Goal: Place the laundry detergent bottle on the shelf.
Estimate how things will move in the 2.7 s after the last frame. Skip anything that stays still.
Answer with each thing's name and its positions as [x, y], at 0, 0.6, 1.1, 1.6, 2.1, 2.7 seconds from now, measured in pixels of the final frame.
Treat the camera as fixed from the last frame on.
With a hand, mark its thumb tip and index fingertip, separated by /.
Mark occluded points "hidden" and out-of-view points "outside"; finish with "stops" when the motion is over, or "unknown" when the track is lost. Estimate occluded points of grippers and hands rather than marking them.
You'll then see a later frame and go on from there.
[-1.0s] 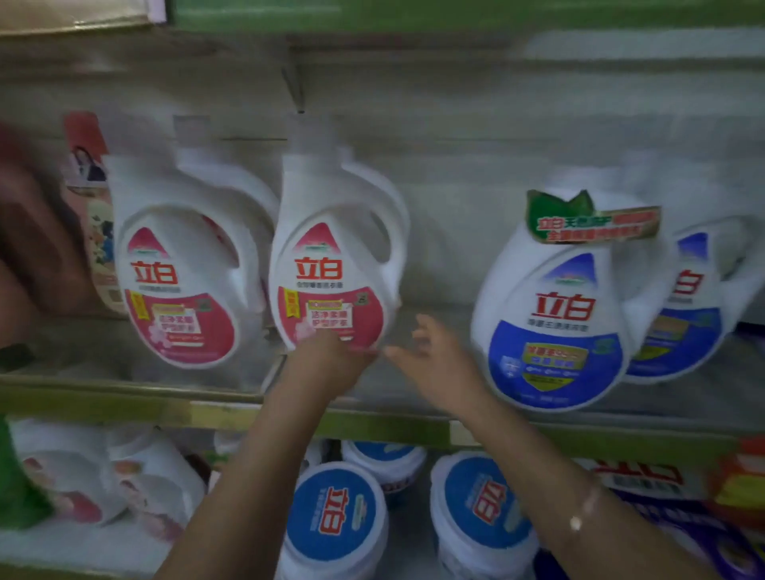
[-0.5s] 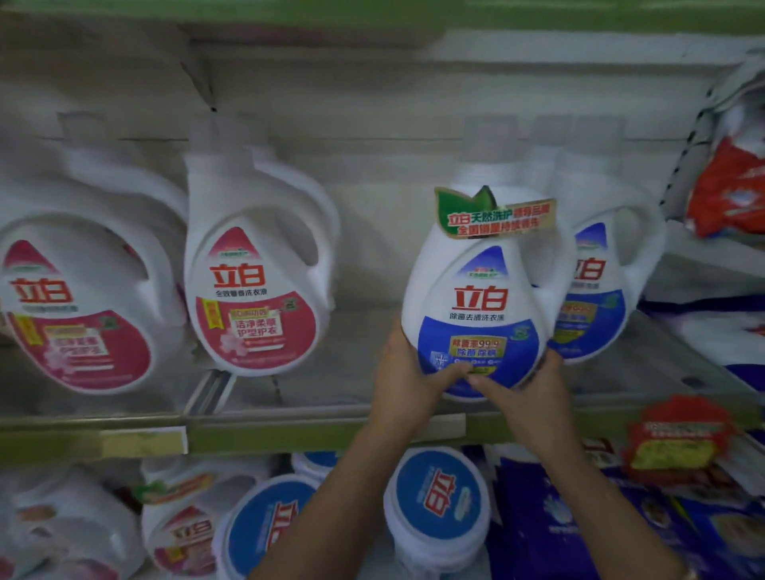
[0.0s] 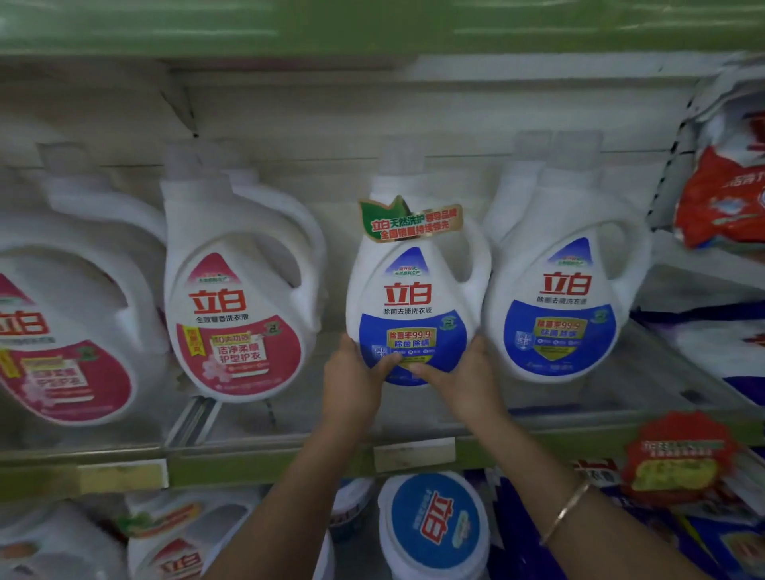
white detergent bottle with blue label and green leaf tag: [411, 285] [405, 256] [409, 259] [409, 259] hidden hidden
white detergent bottle with blue label: [565, 276] [565, 276] [575, 276] [550, 286] [429, 285] [423, 288]
left hand: [397, 350]/[370, 337] [398, 309]/[372, 310] [521, 323]/[489, 293] [536, 329]/[486, 293] [416, 326]/[379, 302] [410, 329]/[371, 308]
right hand: [410, 362]/[449, 335] [413, 326]/[444, 321] [583, 332]/[617, 312] [534, 352]/[561, 327] [429, 349]/[457, 324] [425, 346]/[454, 324]

